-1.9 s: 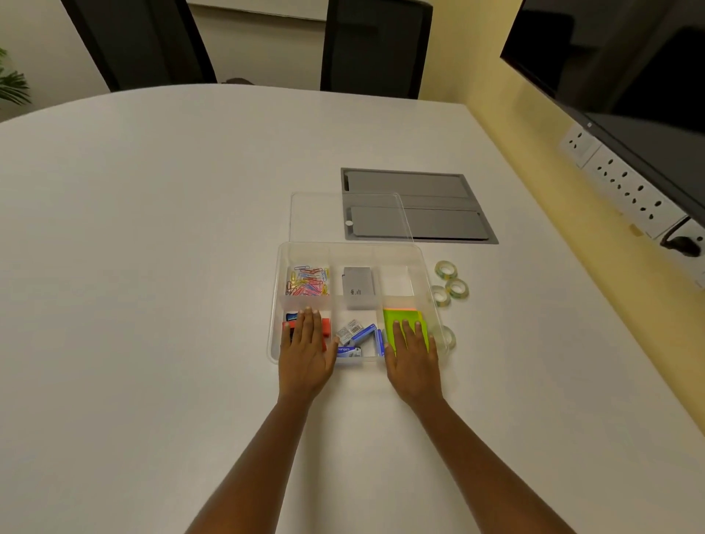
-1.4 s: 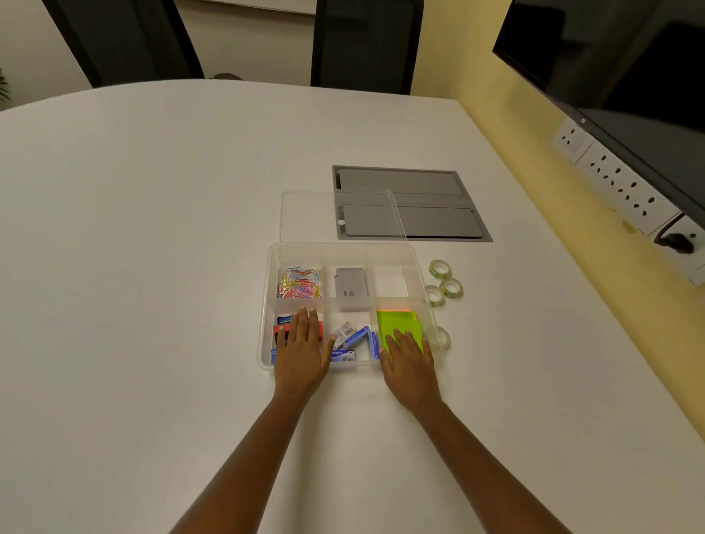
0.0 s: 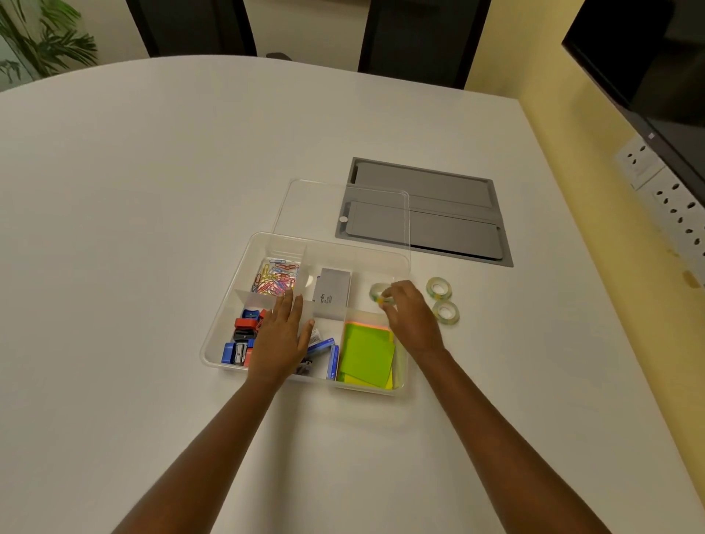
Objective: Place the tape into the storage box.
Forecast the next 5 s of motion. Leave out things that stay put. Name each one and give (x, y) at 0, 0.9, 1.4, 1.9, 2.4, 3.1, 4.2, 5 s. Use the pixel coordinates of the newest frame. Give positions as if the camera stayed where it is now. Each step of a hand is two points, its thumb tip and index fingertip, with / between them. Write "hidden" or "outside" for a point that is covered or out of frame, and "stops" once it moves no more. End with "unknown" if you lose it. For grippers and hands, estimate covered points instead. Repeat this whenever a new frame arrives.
clear tape roll: (381, 294) (371, 316) stops
clear tape roll: hidden (421, 325) (384, 297) (371, 311) stops
clear tape roll: (446, 312) (446, 312) (446, 312) (441, 312) (442, 323) (389, 304) stops
clear tape roll: (438, 288) (438, 288) (438, 288) (438, 288) (438, 288) (438, 288) (398, 271) (367, 301)
right hand: (386, 302)/(387, 296) (423, 335)/(424, 326) (392, 300)/(387, 291) (435, 322)/(442, 308) (441, 336)/(452, 328) (403, 302)/(394, 298) (406, 281)/(398, 266) (401, 328)/(392, 305)

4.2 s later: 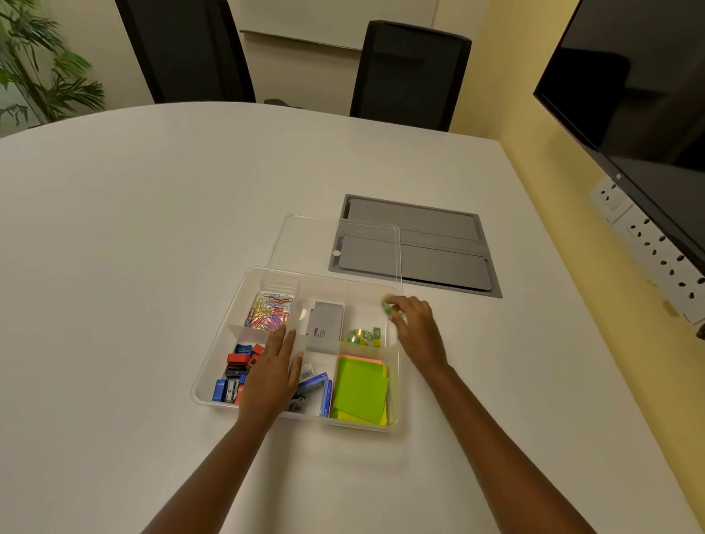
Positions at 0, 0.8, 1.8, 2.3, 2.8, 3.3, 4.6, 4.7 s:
clear tape roll: (359, 336) (359, 336) (359, 336) (359, 336) (359, 336) (359, 336) (350, 352) (351, 352)
clear tape roll: (389, 305) (358, 335) (358, 335) (358, 335) (360, 335) (371, 323) (379, 324) (379, 324)
left hand: (299, 354)/(292, 327) (299, 355)/(292, 331) (299, 356)/(296, 367) (301, 373)/(294, 367) (299, 373)/(296, 359) (298, 370)/(296, 353) stops
right hand: (397, 314)/(389, 299) (394, 361)/(384, 338) (386, 348)/(376, 330) (389, 338)/(371, 324) (372, 350)/(353, 339) (382, 343)/(369, 330) (355, 357)/(357, 338) (356, 358)/(358, 336)

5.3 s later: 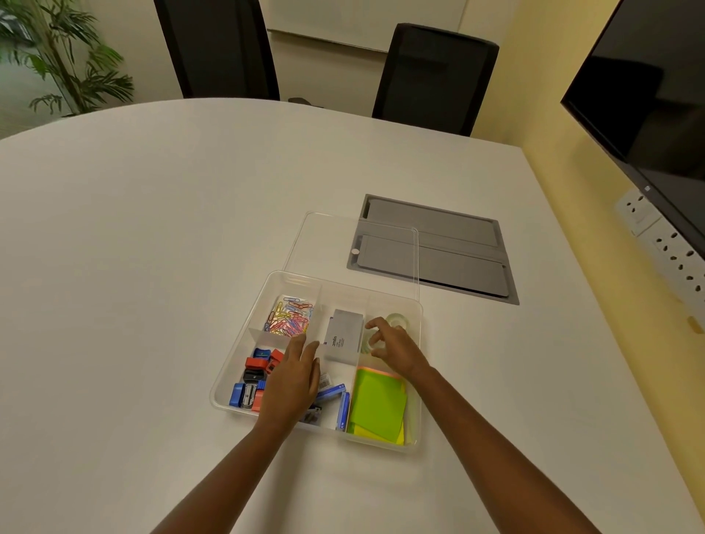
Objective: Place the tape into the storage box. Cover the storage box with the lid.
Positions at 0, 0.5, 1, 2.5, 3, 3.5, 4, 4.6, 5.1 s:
clear tape roll: (376, 340) (395, 330) stops
clear plastic lid: (355, 251) (355, 251) (355, 251) (355, 251) (355, 251) (355, 251) (355, 251) (356, 247) (370, 232)
left hand: (316, 360)/(315, 343) (317, 359)/(316, 341) (316, 359)/(316, 341) (316, 363)/(315, 345) (270, 346)/(259, 327) (257, 319)/(248, 311) (269, 258)/(275, 276) (284, 257)/(283, 251) (272, 227)/(277, 226)
right hand: (373, 353)/(367, 330) (386, 352)/(385, 356) (392, 344)/(388, 340) (405, 338)/(385, 319) (412, 364)/(427, 340) (411, 352)/(424, 335) (428, 283)/(425, 291) (426, 283)/(422, 274) (451, 256)/(448, 240)

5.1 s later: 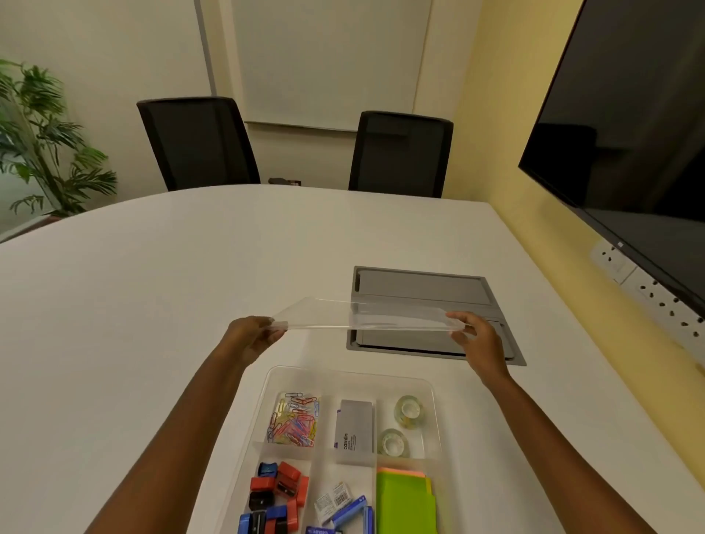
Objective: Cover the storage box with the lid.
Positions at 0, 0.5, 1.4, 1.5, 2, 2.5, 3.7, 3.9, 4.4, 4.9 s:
clear plastic lid: (369, 317) (392, 316) (348, 442) (346, 446) (344, 449) (343, 464) (339, 474) (343, 462) stops
left hand: (269, 325)/(275, 324) (231, 302)/(267, 309) (244, 440)/(243, 428) (243, 443)/(243, 430) (242, 451)/(242, 439) (231, 498)/(233, 495) (286, 505)/(254, 456) (284, 458)/(259, 421) (290, 424)/(269, 394) (294, 409)/(275, 384)
right hand: (454, 333)/(448, 316) (521, 329)/(515, 337) (447, 466)/(442, 442) (449, 470)/(446, 458) (449, 477)/(445, 450) (446, 524)/(442, 533) (410, 532)/(451, 499) (413, 487)/(439, 449) (401, 411)/(422, 380) (399, 407)/(420, 377)

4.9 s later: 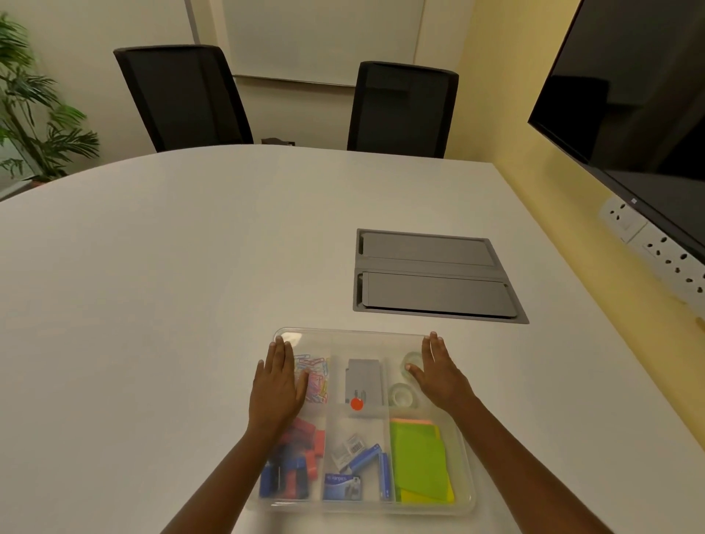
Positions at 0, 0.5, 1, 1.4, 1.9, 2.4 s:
left hand: (309, 367)/(286, 344) (311, 354)/(289, 324) (289, 349)/(285, 325) (293, 361)/(277, 334) (259, 442)/(253, 420) (251, 444)/(254, 432)
right hand: (409, 363)/(428, 335) (409, 357)/(430, 333) (417, 360)/(429, 334) (431, 383)/(439, 358) (444, 453)/(450, 420) (441, 448)/(435, 448)

